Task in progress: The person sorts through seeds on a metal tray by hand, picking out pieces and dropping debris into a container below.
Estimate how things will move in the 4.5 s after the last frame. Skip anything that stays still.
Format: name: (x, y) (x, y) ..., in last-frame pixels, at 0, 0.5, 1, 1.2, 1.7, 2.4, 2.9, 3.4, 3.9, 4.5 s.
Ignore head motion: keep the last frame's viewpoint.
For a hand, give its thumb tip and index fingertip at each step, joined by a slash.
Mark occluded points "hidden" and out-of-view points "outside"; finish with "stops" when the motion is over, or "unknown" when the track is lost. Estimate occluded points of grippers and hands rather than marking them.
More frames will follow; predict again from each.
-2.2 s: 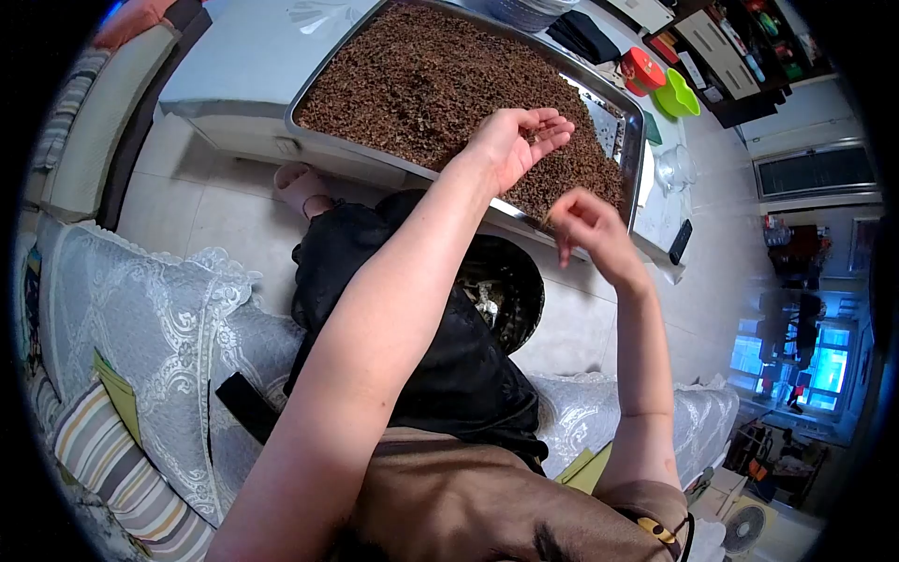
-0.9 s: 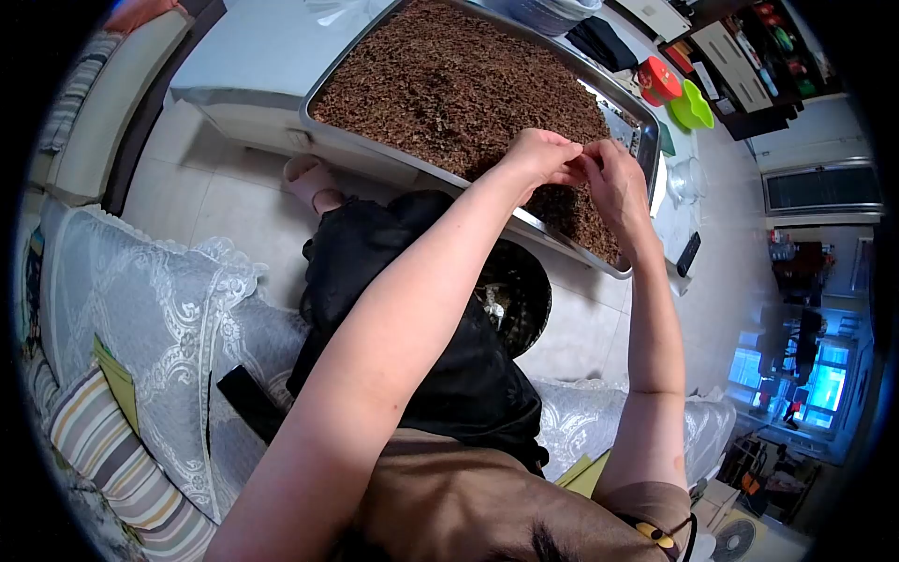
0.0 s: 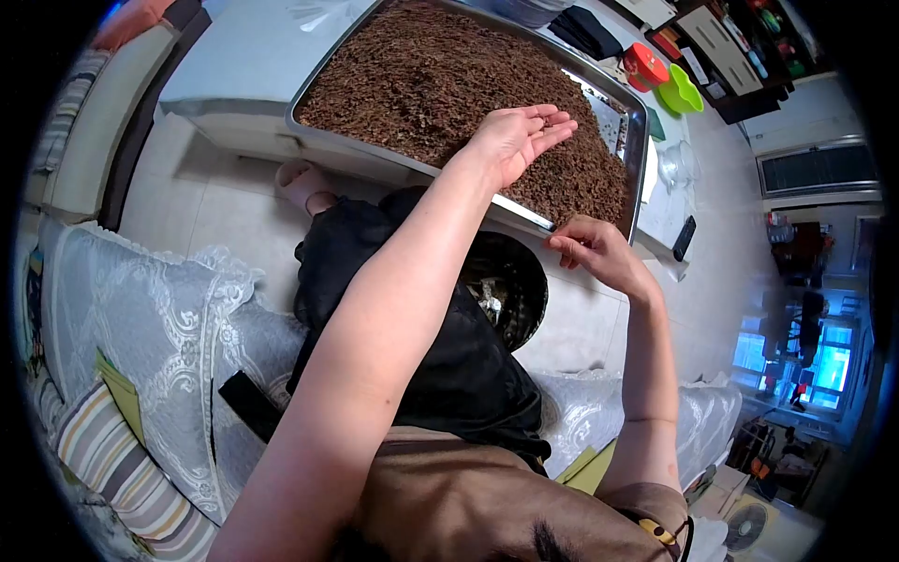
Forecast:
left hand: (540, 120)/(554, 111) (543, 121)/(560, 121) (540, 120)/(549, 121) (522, 99)/(529, 105) (533, 85)/(529, 97) (514, 69)/(515, 102) (567, 125)/(558, 117) (582, 129)/(580, 142) (572, 120)/(571, 139) (574, 132)/(571, 146)
right hand: (556, 240)/(553, 245) (562, 153)/(571, 147) (597, 123)/(592, 126) (578, 192)/(577, 196) (566, 202)/(567, 198) (578, 153)/(572, 159) (581, 142)/(575, 142) (580, 133)/(577, 132) (575, 133)/(570, 129) (582, 138)/(570, 138)

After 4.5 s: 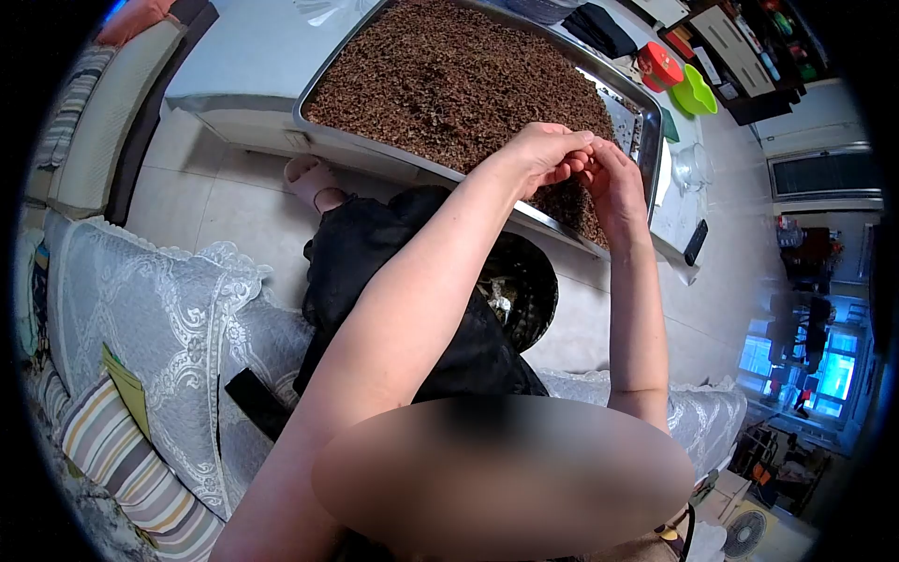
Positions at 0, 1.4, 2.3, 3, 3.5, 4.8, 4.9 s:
left hand: (590, 134)/(586, 149) (556, 116)/(552, 106) (581, 128)/(579, 133) (551, 103)/(551, 108) (553, 107)/(552, 111) (590, 134)/(585, 140) (589, 134)/(585, 143)
right hand: (598, 141)/(585, 140) (587, 156)/(594, 155) (594, 126)/(584, 131) (579, 263)/(580, 262) (581, 169)/(579, 164) (589, 145)/(585, 151) (592, 146)/(588, 156)

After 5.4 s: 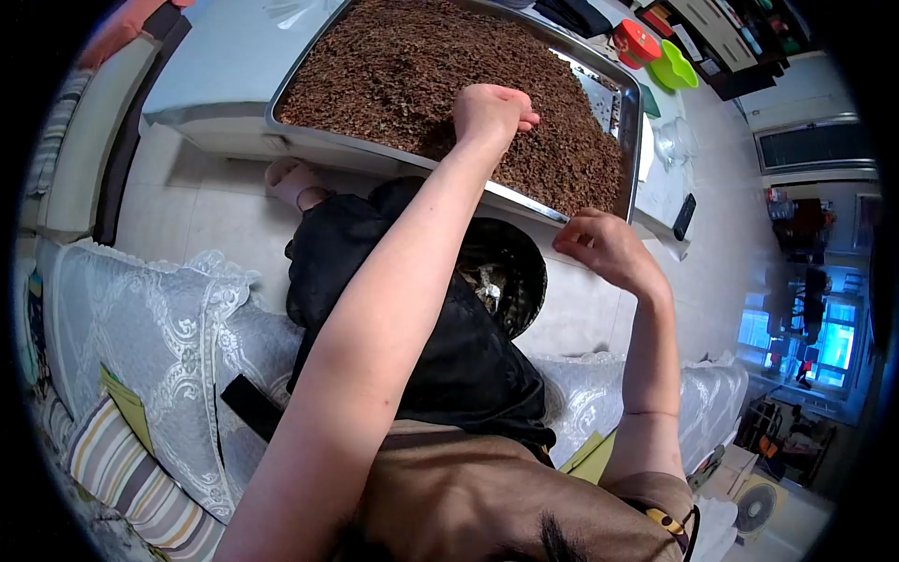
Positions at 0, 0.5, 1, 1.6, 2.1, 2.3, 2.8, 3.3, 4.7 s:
left hand: (526, 98)/(524, 101) (520, 77)/(508, 96) (525, 96)/(520, 87) (539, 98)/(544, 103) (550, 107)/(549, 115) (558, 104)/(556, 113) (553, 99)/(552, 107) (504, 74)/(533, 79) (518, 69)/(534, 81)
right hand: (566, 246)/(567, 240) (542, 138)/(548, 133) (555, 119)/(555, 129) (566, 113)/(557, 121) (562, 109)/(551, 114) (573, 108)/(563, 112) (570, 112)/(562, 112) (573, 141)/(567, 143) (576, 138)/(579, 137)

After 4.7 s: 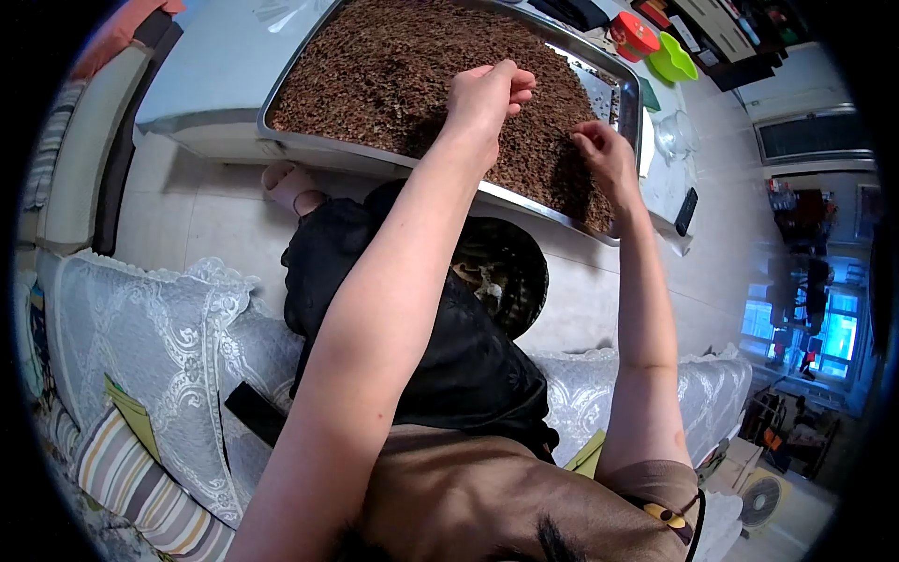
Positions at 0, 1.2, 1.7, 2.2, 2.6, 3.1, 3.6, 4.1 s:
left hand: (513, 66)/(531, 78) (518, 107)/(519, 96) (592, 176)/(585, 162) (616, 214)/(610, 204) (614, 246)/(609, 240) (613, 240)/(609, 235) (559, 137)/(560, 133) (574, 123)/(572, 122)
right hand: (575, 136)/(578, 134) (582, 240)/(584, 233) (549, 115)/(552, 104) (535, 111)/(532, 100) (575, 117)/(565, 99) (538, 147)/(548, 133) (592, 119)/(585, 122) (589, 114)/(578, 121)

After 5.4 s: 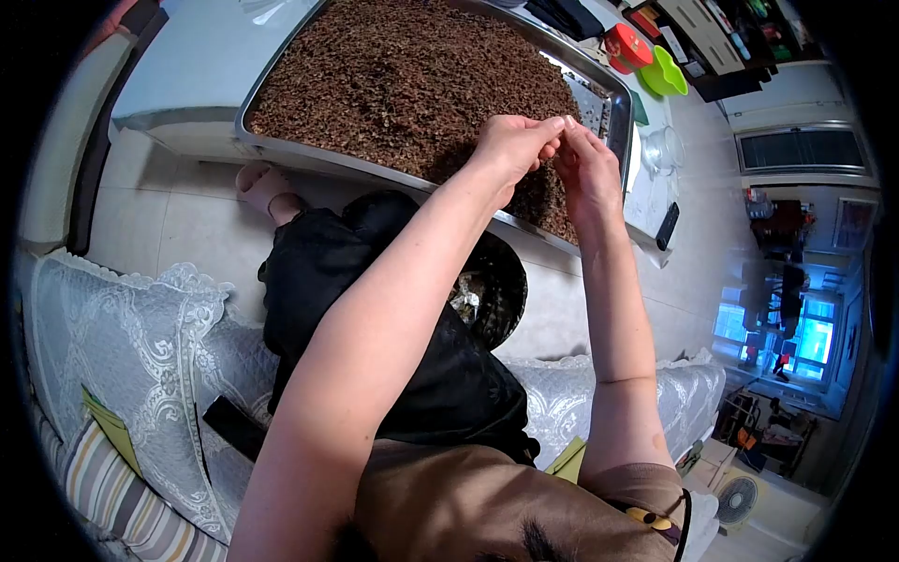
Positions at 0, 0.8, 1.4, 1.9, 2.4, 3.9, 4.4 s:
small brown seed cluster: (562, 132) (566, 142) (559, 135) (511, 127) (526, 136) hidden hidden
left hand: (559, 124)/(558, 139) (564, 133)/(565, 144) (529, 107)/(536, 113) (506, 101)/(534, 100) (507, 98)/(549, 107) (538, 115)/(543, 119) (568, 134)/(564, 139)
right hand: (568, 119)/(556, 124) (573, 118)/(564, 129) (575, 125)/(562, 125) (578, 139)/(567, 126) (560, 226)/(557, 213) (573, 139)/(566, 145) (570, 139)/(561, 145)

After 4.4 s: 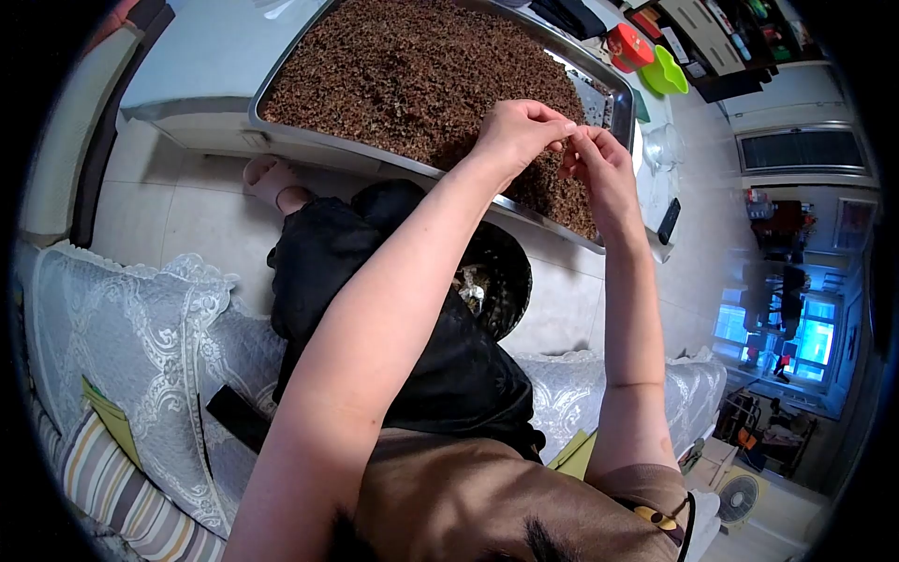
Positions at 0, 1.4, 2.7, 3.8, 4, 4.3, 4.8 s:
left hand: (573, 125)/(569, 130) (454, 58)/(457, 59) (549, 119)/(554, 121) (543, 116)/(548, 118) (543, 117)/(546, 117) (550, 120)/(545, 127) (519, 116)/(521, 110)
right hand: (576, 130)/(567, 136) (527, 147)/(527, 134) (570, 110)/(558, 110) (565, 129)/(566, 130) (569, 125)/(565, 128) (554, 125)/(551, 133) (562, 198)/(562, 200)

